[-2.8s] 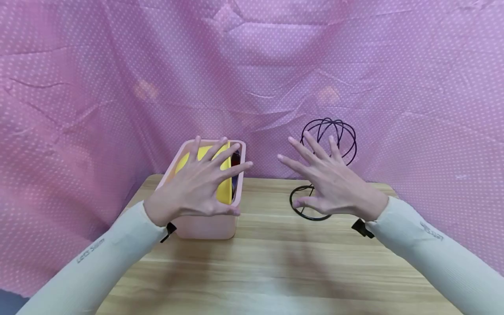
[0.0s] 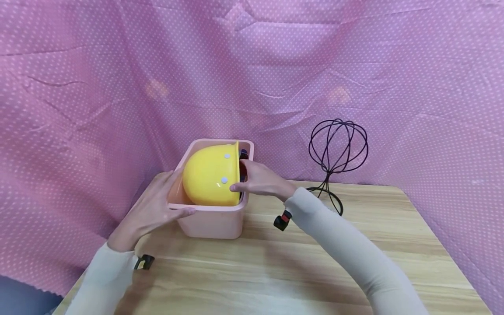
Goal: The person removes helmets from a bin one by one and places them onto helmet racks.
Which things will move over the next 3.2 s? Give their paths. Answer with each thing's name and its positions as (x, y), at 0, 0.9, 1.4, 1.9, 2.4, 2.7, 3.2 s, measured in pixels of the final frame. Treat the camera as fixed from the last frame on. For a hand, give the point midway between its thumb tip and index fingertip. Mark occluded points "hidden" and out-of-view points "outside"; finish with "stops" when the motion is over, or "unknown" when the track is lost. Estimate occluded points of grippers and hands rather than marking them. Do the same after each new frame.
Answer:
yellow hard hat: (213, 175) (210, 176) (210, 176) (213, 175) (214, 167) (218, 154) hidden
right hand: (229, 177) (216, 189) (218, 181) (226, 175) (231, 167) (238, 155) unknown

